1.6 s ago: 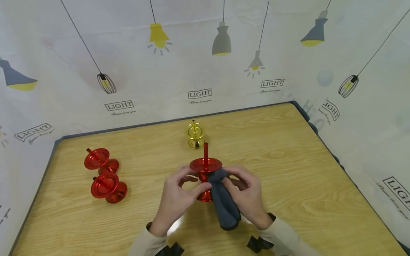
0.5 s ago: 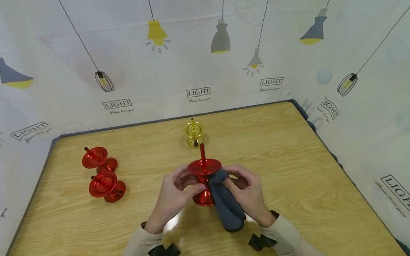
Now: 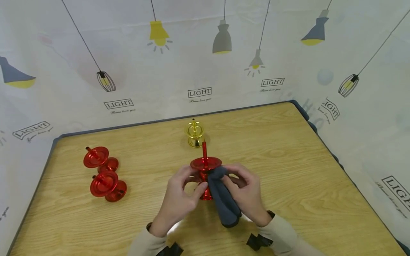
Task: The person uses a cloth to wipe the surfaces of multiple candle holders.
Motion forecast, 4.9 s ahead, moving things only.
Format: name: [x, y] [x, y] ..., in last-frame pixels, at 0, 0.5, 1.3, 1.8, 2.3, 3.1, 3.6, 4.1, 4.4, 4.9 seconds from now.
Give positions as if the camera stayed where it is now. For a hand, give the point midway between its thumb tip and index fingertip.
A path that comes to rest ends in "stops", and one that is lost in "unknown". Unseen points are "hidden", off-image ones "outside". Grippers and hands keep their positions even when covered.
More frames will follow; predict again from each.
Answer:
dark blue-grey cloth: [224, 198] [228, 201] [227, 205] [226, 204] [223, 204] [220, 197] [227, 205] [218, 199] [220, 199] [217, 198]
small red metal candle holder: [206, 174] [207, 176] [206, 178] [205, 178] [205, 178] [204, 171] [205, 180] [200, 175] [196, 177] [194, 177]
left hand: [208, 174] [206, 174] [206, 175] [207, 175] [208, 175] [205, 172] [206, 176] [203, 173] stops
right hand: [220, 171] [222, 170] [222, 173] [221, 174] [220, 175] [218, 171] [220, 173] [215, 172] [213, 168] [210, 170]

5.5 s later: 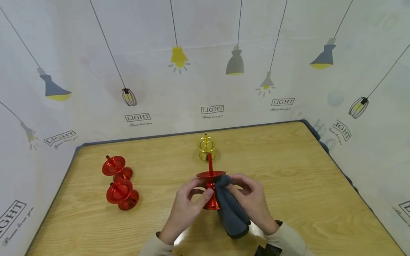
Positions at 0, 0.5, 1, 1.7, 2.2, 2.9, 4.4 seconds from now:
dark blue-grey cloth: [231, 209] [231, 211] [241, 201] [251, 209] [238, 213] [229, 226] [219, 231]
small red metal candle holder: [211, 185] [210, 186] [207, 179] [214, 170] [211, 167] stops
large red metal candle holder: [123, 195] [123, 195] [123, 195] [123, 195] [123, 195] [140, 191] [197, 226]
left hand: [214, 182] [211, 183] [208, 176] [211, 170] [129, 198] [146, 187] [204, 213]
right hand: [224, 179] [224, 182] [242, 178] [254, 185] [239, 189] [228, 199] [221, 201]

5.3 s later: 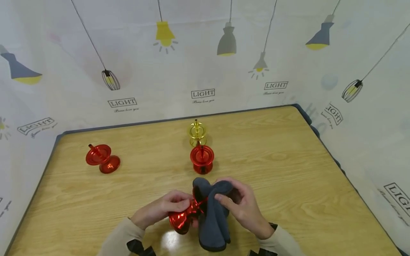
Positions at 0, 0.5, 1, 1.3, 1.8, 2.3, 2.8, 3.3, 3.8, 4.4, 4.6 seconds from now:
dark blue-grey cloth: [213, 214] [213, 206] [207, 203] [205, 194] [203, 195] [203, 195] [200, 185] [197, 189] [191, 185] [193, 189] [195, 186]
large red metal candle holder: [190, 212] [192, 198] [186, 197] [188, 185] [183, 189] [184, 187] [181, 179] [175, 183] [170, 181] [171, 186] [174, 183]
left hand: [198, 201] [198, 196] [194, 190] [192, 182] [190, 185] [190, 186] [187, 177] [183, 182] [175, 178] [178, 180] [180, 180]
right hand: [215, 186] [217, 180] [214, 180] [214, 172] [210, 175] [209, 171] [204, 163] [199, 164] [193, 160] [195, 164] [197, 161]

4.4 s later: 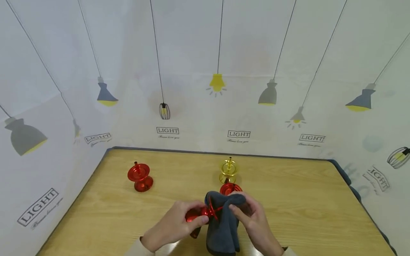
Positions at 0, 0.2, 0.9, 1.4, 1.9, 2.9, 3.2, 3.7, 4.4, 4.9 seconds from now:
dark blue-grey cloth: [224, 222] [226, 219] [225, 224] [224, 222] [226, 221] [224, 224] [224, 225] [213, 220] [214, 215] [216, 217]
large red metal candle holder: [204, 213] [207, 211] [205, 220] [206, 214] [207, 213] [205, 217] [199, 223] [192, 221] [197, 215] [200, 214]
left hand: [211, 210] [212, 209] [213, 213] [212, 213] [212, 213] [211, 217] [205, 213] [195, 214] [202, 210] [204, 206]
right hand: [228, 196] [230, 194] [229, 199] [228, 196] [230, 195] [227, 197] [227, 198] [208, 206] [209, 201] [213, 197]

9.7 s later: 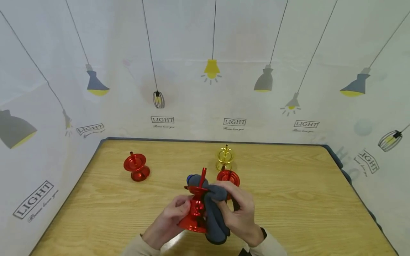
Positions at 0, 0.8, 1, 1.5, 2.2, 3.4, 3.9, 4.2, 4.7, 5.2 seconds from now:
dark blue-grey cloth: [213, 208] [214, 208] [217, 201] [214, 209] [215, 211] [228, 228] [225, 225] [227, 230] [224, 226] [228, 222]
large red metal candle holder: [197, 205] [198, 204] [201, 202] [198, 206] [197, 213] [207, 203] [208, 200] [205, 207] [207, 201] [210, 198]
left hand: [201, 198] [202, 198] [205, 197] [202, 198] [203, 201] [209, 193] stops
right hand: [213, 188] [214, 188] [214, 188] [213, 189] [213, 195] [223, 195] [223, 195] [222, 198] [222, 197] [225, 194]

